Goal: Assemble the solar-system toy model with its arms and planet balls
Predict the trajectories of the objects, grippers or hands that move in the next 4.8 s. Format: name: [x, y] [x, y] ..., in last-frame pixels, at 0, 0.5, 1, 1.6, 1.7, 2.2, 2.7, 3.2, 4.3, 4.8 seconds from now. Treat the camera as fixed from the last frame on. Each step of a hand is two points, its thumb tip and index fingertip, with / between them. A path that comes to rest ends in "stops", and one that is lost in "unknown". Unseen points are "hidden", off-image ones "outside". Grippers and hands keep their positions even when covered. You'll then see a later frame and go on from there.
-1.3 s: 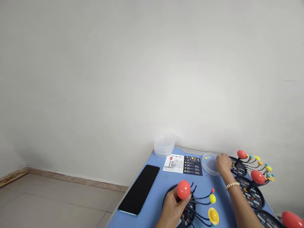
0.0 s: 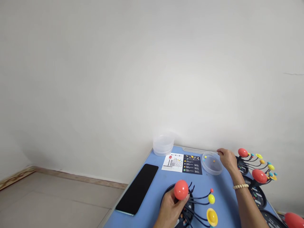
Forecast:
right hand: [219, 153]/[216, 152] [216, 158]/[214, 159] [212, 160]/[214, 160] [209, 154]/[209, 155] [209, 154]/[209, 155] [213, 162]/[212, 162] [215, 164]/[212, 163] [212, 168]/[208, 169] [215, 167]/[211, 167] [215, 166]/[211, 167]

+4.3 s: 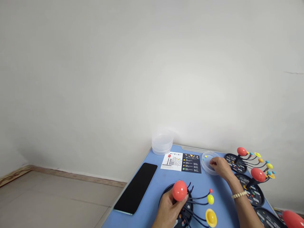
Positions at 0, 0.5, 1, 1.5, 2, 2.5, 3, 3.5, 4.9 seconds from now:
right hand: [214, 165]/[210, 166] [214, 165]/[210, 166] [214, 165]/[210, 165] [214, 165]/[210, 165] [214, 165]/[210, 166] [214, 165]/[210, 166] [215, 164]/[210, 162] [206, 158]/[208, 173] [218, 164]/[215, 164]

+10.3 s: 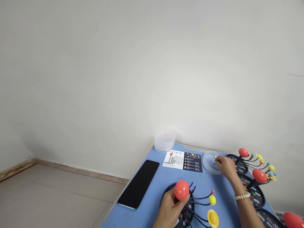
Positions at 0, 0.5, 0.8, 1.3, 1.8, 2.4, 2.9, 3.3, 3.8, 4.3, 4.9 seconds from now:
tiny orange planet ball: hidden hidden hidden hidden [202, 179] [218, 156] [213, 158] [210, 160] [205, 163] [196, 180] [198, 185]
left hand: [191, 193]/[183, 201] [191, 193]/[184, 201] [191, 193]/[185, 201] [191, 193]/[184, 203] [194, 194]/[189, 198] [197, 195]/[193, 190] [196, 190]/[195, 189] [196, 191]/[192, 193] [195, 190]/[194, 184] [196, 190]/[194, 183] [198, 193]/[195, 184]
right hand: [219, 161]/[215, 162] [215, 159]/[213, 159] [215, 158]/[213, 158] [211, 161]/[211, 161] [202, 182]/[201, 181] [219, 155]/[218, 154] [219, 152]/[218, 152] [214, 156]/[213, 156] [206, 163]/[204, 163] [197, 182]/[194, 181] [198, 187]/[194, 187]

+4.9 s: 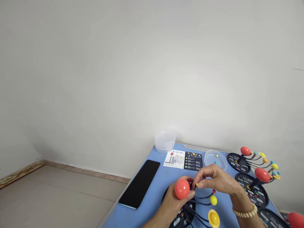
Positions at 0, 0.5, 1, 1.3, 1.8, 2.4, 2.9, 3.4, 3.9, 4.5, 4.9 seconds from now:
right hand: [197, 186]/[194, 186] [198, 189]/[194, 188] [199, 184]/[198, 185] [199, 185]/[197, 187] [198, 188]/[194, 191] [200, 182]/[200, 184] [198, 187]/[198, 185] [199, 184]/[197, 185] [198, 184]/[197, 190] [199, 186]/[196, 193] [199, 186]/[197, 193]

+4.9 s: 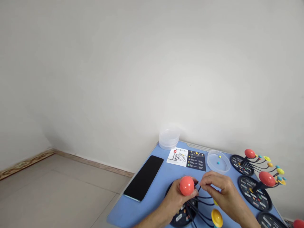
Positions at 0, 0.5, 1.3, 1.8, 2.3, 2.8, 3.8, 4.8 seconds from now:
left hand: [200, 192]/[198, 185] [201, 191]/[201, 177] unknown
right hand: [203, 185]/[200, 191] [202, 186]/[198, 190] [202, 192]/[196, 198] [201, 197]/[195, 206] [201, 198]/[197, 206] [200, 202]/[196, 199] [202, 197]/[195, 203] [201, 195]/[193, 200]

